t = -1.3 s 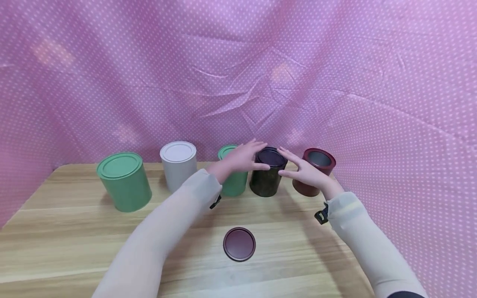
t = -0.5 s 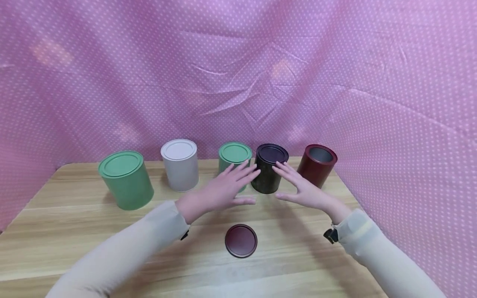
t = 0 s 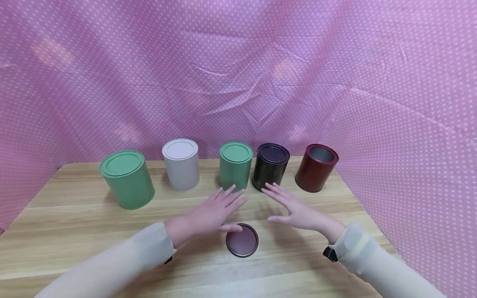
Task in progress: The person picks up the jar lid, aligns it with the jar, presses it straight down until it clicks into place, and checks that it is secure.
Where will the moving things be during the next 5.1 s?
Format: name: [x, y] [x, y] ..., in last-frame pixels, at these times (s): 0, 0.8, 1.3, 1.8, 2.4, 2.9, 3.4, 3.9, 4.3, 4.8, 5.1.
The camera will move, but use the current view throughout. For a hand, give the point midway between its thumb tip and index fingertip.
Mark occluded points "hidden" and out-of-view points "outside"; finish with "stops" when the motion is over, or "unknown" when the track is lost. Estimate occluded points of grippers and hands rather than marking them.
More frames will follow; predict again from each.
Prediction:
round dark red jar lid: [242, 240] [242, 240] [242, 240] [243, 239] [245, 240] [247, 242] [249, 239] [257, 229] [269, 216] [291, 200] [302, 192]
left hand: [242, 213] [237, 241] [235, 240] [235, 237] [236, 238] [238, 241] [240, 237] [248, 226] [260, 214] [282, 200] [294, 191]
right hand: [261, 204] [249, 238] [248, 240] [247, 238] [248, 239] [251, 242] [253, 237] [262, 228] [273, 216] [297, 202] [308, 193]

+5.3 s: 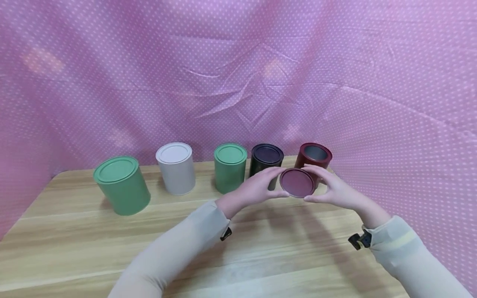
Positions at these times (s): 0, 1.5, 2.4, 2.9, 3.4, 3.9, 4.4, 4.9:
round dark red jar lid: [297, 182] [315, 147] [318, 146] [316, 147] stops
left hand: [286, 182] [302, 145] [305, 142] [303, 144] [302, 147] stops
right hand: [300, 183] [318, 147] [319, 145] [317, 146] [315, 150] stops

